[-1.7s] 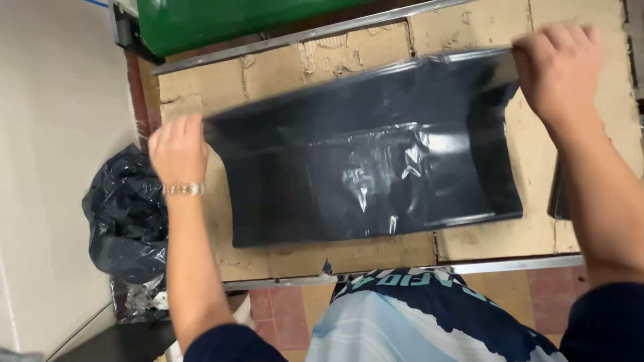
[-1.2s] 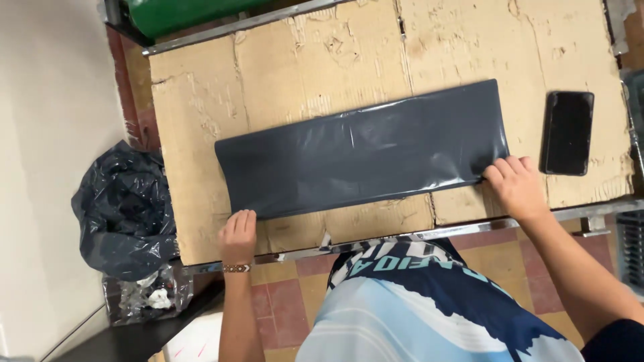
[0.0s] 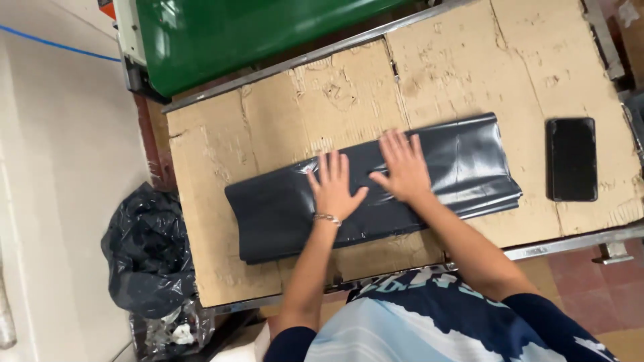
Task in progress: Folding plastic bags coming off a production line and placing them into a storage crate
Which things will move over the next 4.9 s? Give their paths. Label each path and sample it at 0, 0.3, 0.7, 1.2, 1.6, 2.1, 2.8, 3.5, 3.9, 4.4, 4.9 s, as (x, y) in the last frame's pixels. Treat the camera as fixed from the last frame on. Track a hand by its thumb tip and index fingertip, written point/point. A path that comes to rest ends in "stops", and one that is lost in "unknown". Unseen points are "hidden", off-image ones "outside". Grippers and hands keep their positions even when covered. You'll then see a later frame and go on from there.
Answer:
black plastic bag: (372, 189) (375, 188) (382, 193) (408, 208) (425, 180) (430, 183) outside outside outside outside hidden
left hand: (363, 190)/(342, 156) (297, 205)/(264, 182) (316, 261)/(310, 260) (358, 181)/(367, 200) (358, 182)/(353, 188) (412, 150)/(398, 140) outside outside outside outside (553, 245)/(545, 244)
right hand: (367, 176)/(380, 137) (432, 156)/(459, 119) (347, 261)/(335, 234) (412, 245)/(405, 242) (419, 241)/(418, 242) (438, 243)/(438, 235) outside outside outside outside (630, 245)/(627, 240)

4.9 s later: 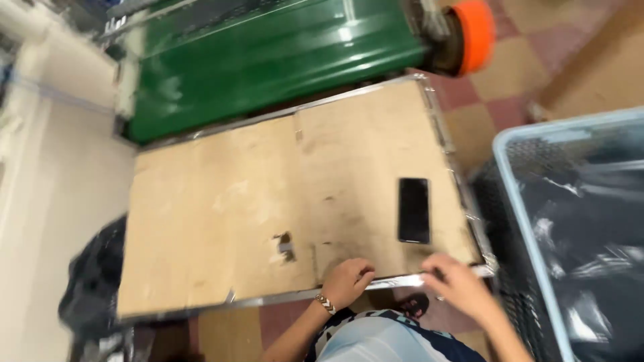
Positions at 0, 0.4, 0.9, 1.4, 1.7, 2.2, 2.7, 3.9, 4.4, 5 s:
left hand: (371, 273)/(371, 275) (270, 284)/(273, 285) (236, 270)/(240, 268) (227, 226)/(227, 230) (227, 226)/(225, 232) (224, 226)/(224, 232) (224, 226)/(223, 232) (223, 227)/(224, 232) (222, 228)/(223, 233) (244, 182)/(246, 184)
right hand: (421, 277)/(423, 274) (311, 230)/(315, 205) (293, 222)/(306, 196) (295, 221)/(308, 195) (298, 221)/(309, 194) (293, 221)/(308, 194) (291, 220)/(307, 193) (291, 222)/(306, 195) (291, 227)/(304, 195) (291, 229)/(304, 197)

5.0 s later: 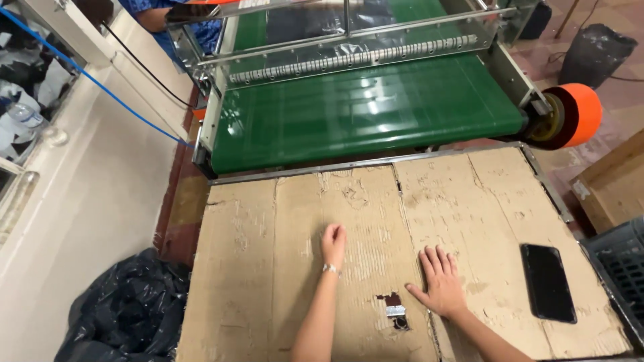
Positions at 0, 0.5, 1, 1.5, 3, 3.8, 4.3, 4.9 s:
black plastic bag: (330, 25) (330, 25) (358, 105) (363, 199) (360, 225) (354, 170) (355, 179) (341, 161)
left hand: (342, 226)/(343, 229) (336, 177)/(337, 181) (309, 185)/(318, 183) (355, 323)/(349, 315) (244, 329)/(240, 338) (353, 243)/(353, 224) (341, 199)/(339, 193) (257, 224)/(268, 227)
right hand: (405, 285)/(421, 250) (408, 287)/(423, 249) (413, 272)/(424, 247) (460, 245)/(485, 221) (492, 289)/(501, 296) (380, 230)/(383, 205) (418, 147)/(424, 144) (441, 196)/(438, 197)

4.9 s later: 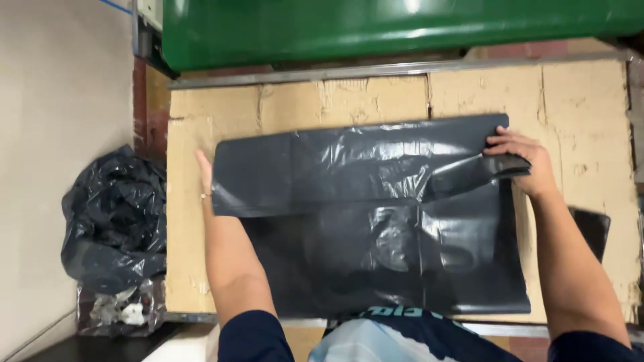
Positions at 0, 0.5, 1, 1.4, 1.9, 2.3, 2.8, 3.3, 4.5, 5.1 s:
black plastic bag: (372, 216) (366, 216) (374, 223) (375, 197) (370, 202) (373, 207) (370, 212) (368, 206) (401, 200) (404, 212)
left hand: (242, 155)/(257, 155) (310, 150)/(302, 125) (248, 153)/(247, 147) (214, 200)/(213, 200) (263, 291)/(252, 279) (361, 272)/(352, 245) (388, 228)/(381, 198) (298, 257)/(271, 225) (370, 223)/(360, 226) (510, 274)/(508, 260)
right hand: (494, 152)/(488, 151) (408, 144)/(410, 121) (473, 133)/(473, 120) (549, 177)/(557, 180) (498, 288)/(501, 277) (368, 288)/(380, 245) (372, 224)/(391, 188) (456, 222)/(496, 196) (420, 289)/(414, 282) (505, 312)/(501, 298)

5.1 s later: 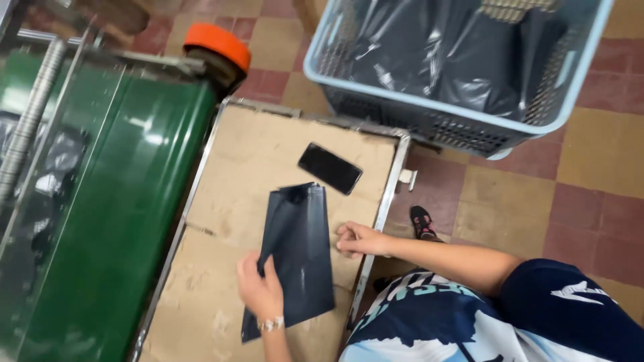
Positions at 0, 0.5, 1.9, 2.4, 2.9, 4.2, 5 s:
black plastic bag: (294, 259) (340, 44) (396, 103) (408, 49) (408, 49) hidden hidden
left hand: (267, 257)/(261, 253) (325, 46)/(316, 27) (422, 89)/(374, 69) (417, 47)/(380, 45) (294, 254)/(318, 206) outside outside
right hand: (337, 244)/(337, 236) outside (389, 19)/outside (371, 33)/(350, 20) (328, 262)/(310, 263) (280, 282)/(267, 256) (286, 288)/(269, 255)

